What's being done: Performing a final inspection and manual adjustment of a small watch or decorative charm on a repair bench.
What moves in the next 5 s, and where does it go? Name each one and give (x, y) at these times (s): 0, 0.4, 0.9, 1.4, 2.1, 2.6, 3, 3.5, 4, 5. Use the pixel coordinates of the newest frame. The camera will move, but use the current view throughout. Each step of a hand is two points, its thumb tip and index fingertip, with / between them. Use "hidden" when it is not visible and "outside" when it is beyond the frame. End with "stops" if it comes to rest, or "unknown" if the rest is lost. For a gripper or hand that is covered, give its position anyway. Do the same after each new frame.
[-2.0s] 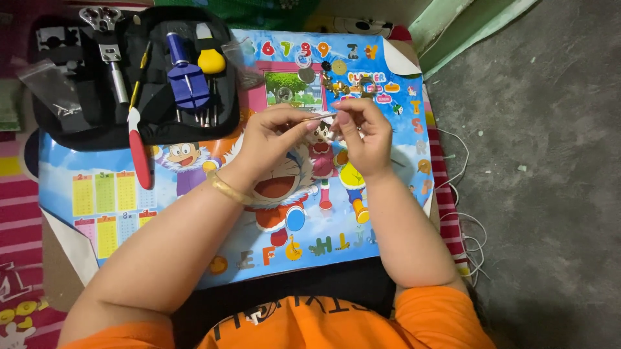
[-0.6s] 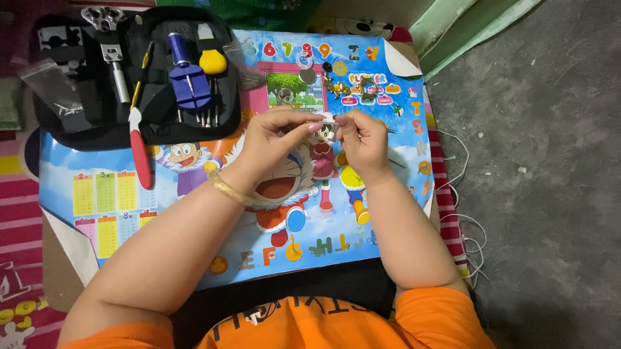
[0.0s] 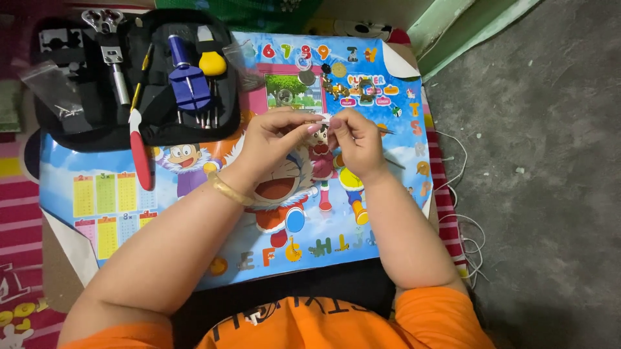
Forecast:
left hand: (320, 127)/(322, 115) (322, 128)/(324, 116) (323, 126)/(324, 115) (318, 124)/(319, 122) (317, 133)/(305, 138) (302, 106)/(294, 115) (299, 102)/(293, 116) (303, 106)/(296, 119) (307, 110)/(300, 122) (314, 120)/(306, 130)
right hand: (334, 117)/(329, 137) (336, 117)/(331, 145) (332, 116)/(326, 141) (348, 106)/(339, 108) (328, 116)/(319, 118) (393, 82)/(382, 87) (392, 78)/(388, 90) (351, 93)/(347, 82) (349, 95)/(345, 88) (350, 90)/(348, 89)

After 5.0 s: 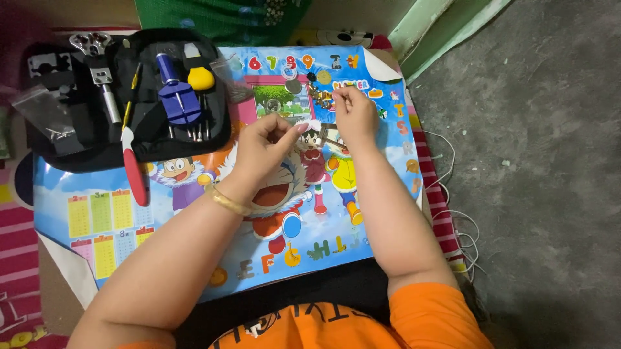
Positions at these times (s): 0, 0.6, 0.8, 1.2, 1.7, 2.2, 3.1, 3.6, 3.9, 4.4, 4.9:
gold watch band segment: hidden hidden hidden hidden hidden (274, 132) hidden hidden hidden hidden (292, 128)
thin metal pin: hidden hidden hidden hidden hidden hidden hidden (319, 111) (317, 106) (318, 108) (307, 118)
left hand: (304, 126)/(296, 137) (301, 125)/(295, 137) (302, 124)/(295, 136) (300, 123)/(292, 136) (292, 115)/(288, 128) (288, 133)/(281, 122) (289, 139)/(282, 134) (291, 138)/(285, 134) (296, 134)/(292, 131) (291, 132)/(292, 127) (292, 135)/(296, 129)
right hand: (337, 96)/(334, 95) (340, 100)/(336, 104) (338, 103)/(334, 106) (335, 104)/(331, 115) (337, 104)/(332, 112) (328, 111)/(318, 93) (308, 126)/(299, 116) (325, 111)/(319, 103) (327, 112)/(319, 99) (327, 111)/(319, 102) (314, 120)/(307, 109)

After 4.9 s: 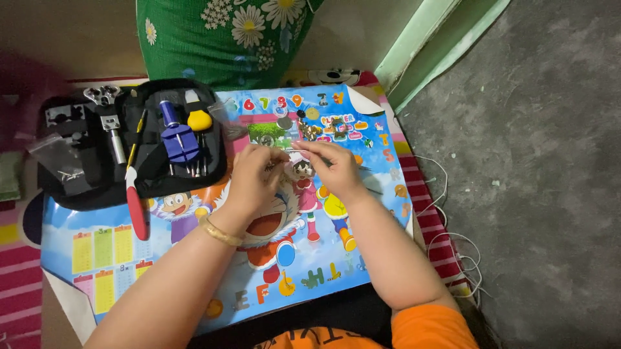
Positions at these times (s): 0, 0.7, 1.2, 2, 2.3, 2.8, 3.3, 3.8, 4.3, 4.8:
thin metal pin: (294, 150) (291, 151) (293, 153) (292, 153) (292, 155) (297, 161) stops
left hand: (283, 166)/(286, 161) (285, 159)/(282, 151) (286, 155)/(282, 149) (286, 156)/(284, 151) (287, 157)/(286, 151) (290, 161)/(289, 156) (293, 167)/(294, 163) (288, 162)/(289, 158) stops
right hand: (301, 152)/(293, 142) (303, 155)/(297, 148) (303, 153)/(297, 151) (305, 154)/(298, 152) (302, 154)/(294, 152) (304, 154)/(301, 166) (305, 155)/(304, 172) (307, 153)/(305, 173) (307, 155)/(306, 164) (306, 151)/(311, 176)

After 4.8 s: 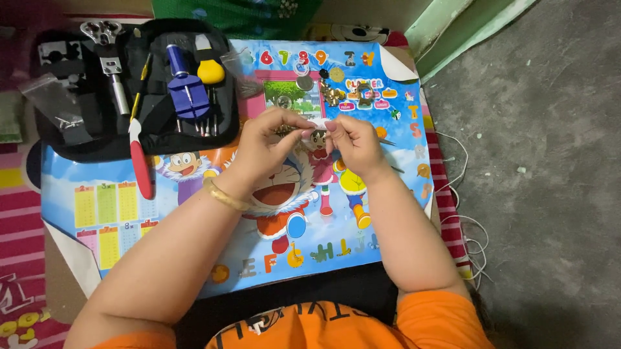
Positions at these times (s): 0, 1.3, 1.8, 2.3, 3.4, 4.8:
left hand: (308, 130)/(310, 124) (309, 127)/(310, 117) (310, 131)/(309, 124) (309, 132)/(309, 124) (307, 135)/(306, 112) (313, 136)/(315, 111)
right hand: (329, 117)/(331, 146) (322, 122)/(319, 126) (325, 122)/(319, 107) (319, 123)/(318, 131) (319, 126)/(316, 124) (321, 125)/(327, 139)

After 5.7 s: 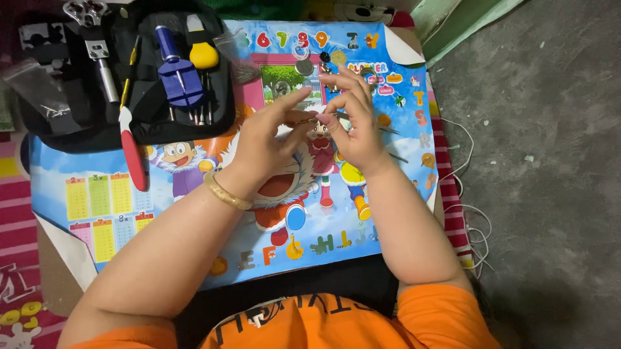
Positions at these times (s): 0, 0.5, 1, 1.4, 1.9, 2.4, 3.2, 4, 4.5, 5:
thin metal pin: hidden hidden hidden hidden (323, 119) (322, 117) (321, 114) (362, 84) hidden hidden
left hand: (307, 127)/(309, 91) (310, 129)/(305, 90) (310, 125)/(311, 91) (306, 122)/(306, 85) (309, 124)/(315, 99) (308, 119)/(314, 96) (306, 119)/(310, 98) (307, 122)/(313, 110) (314, 134)/(314, 126) (307, 127)/(313, 103)
right hand: (320, 112)/(325, 116) (322, 113)/(324, 124) (321, 111)/(330, 128) (325, 107)/(323, 116) (326, 112)/(330, 126) (322, 109)/(325, 118) (323, 112)/(327, 113) (377, 80)/(375, 88) (376, 76)/(375, 83) (315, 114)/(318, 103)

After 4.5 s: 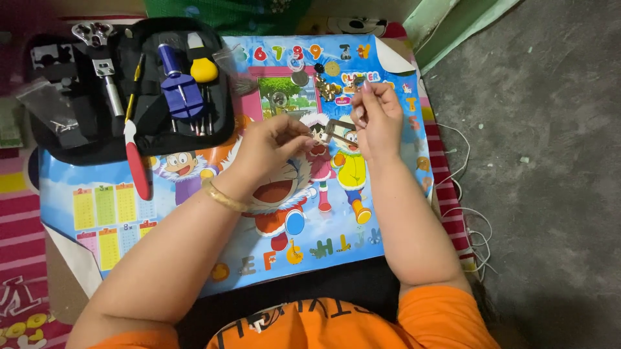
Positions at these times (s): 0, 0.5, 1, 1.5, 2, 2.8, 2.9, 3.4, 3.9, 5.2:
gold watch band segment: (299, 132) (301, 131) (301, 136) (347, 92) (353, 97) (337, 96) (335, 95) hidden hidden hidden
left hand: (311, 141)/(311, 134) (304, 134)/(309, 111) (300, 140)/(305, 107) (309, 138)/(305, 107) (304, 133)/(307, 115) (294, 119)/(298, 103) (291, 116)/(295, 99) (310, 132)/(309, 112) (313, 133)/(314, 126) (287, 130)/(271, 119)
right hand: (368, 84)/(367, 91) (311, 122)/(314, 112) (304, 136)/(312, 133) (354, 97)/(355, 98) (357, 98)/(357, 96) (343, 99)/(344, 102) (343, 96)/(345, 100) (361, 95)/(330, 83) (356, 120)/(301, 100) (313, 117)/(314, 122)

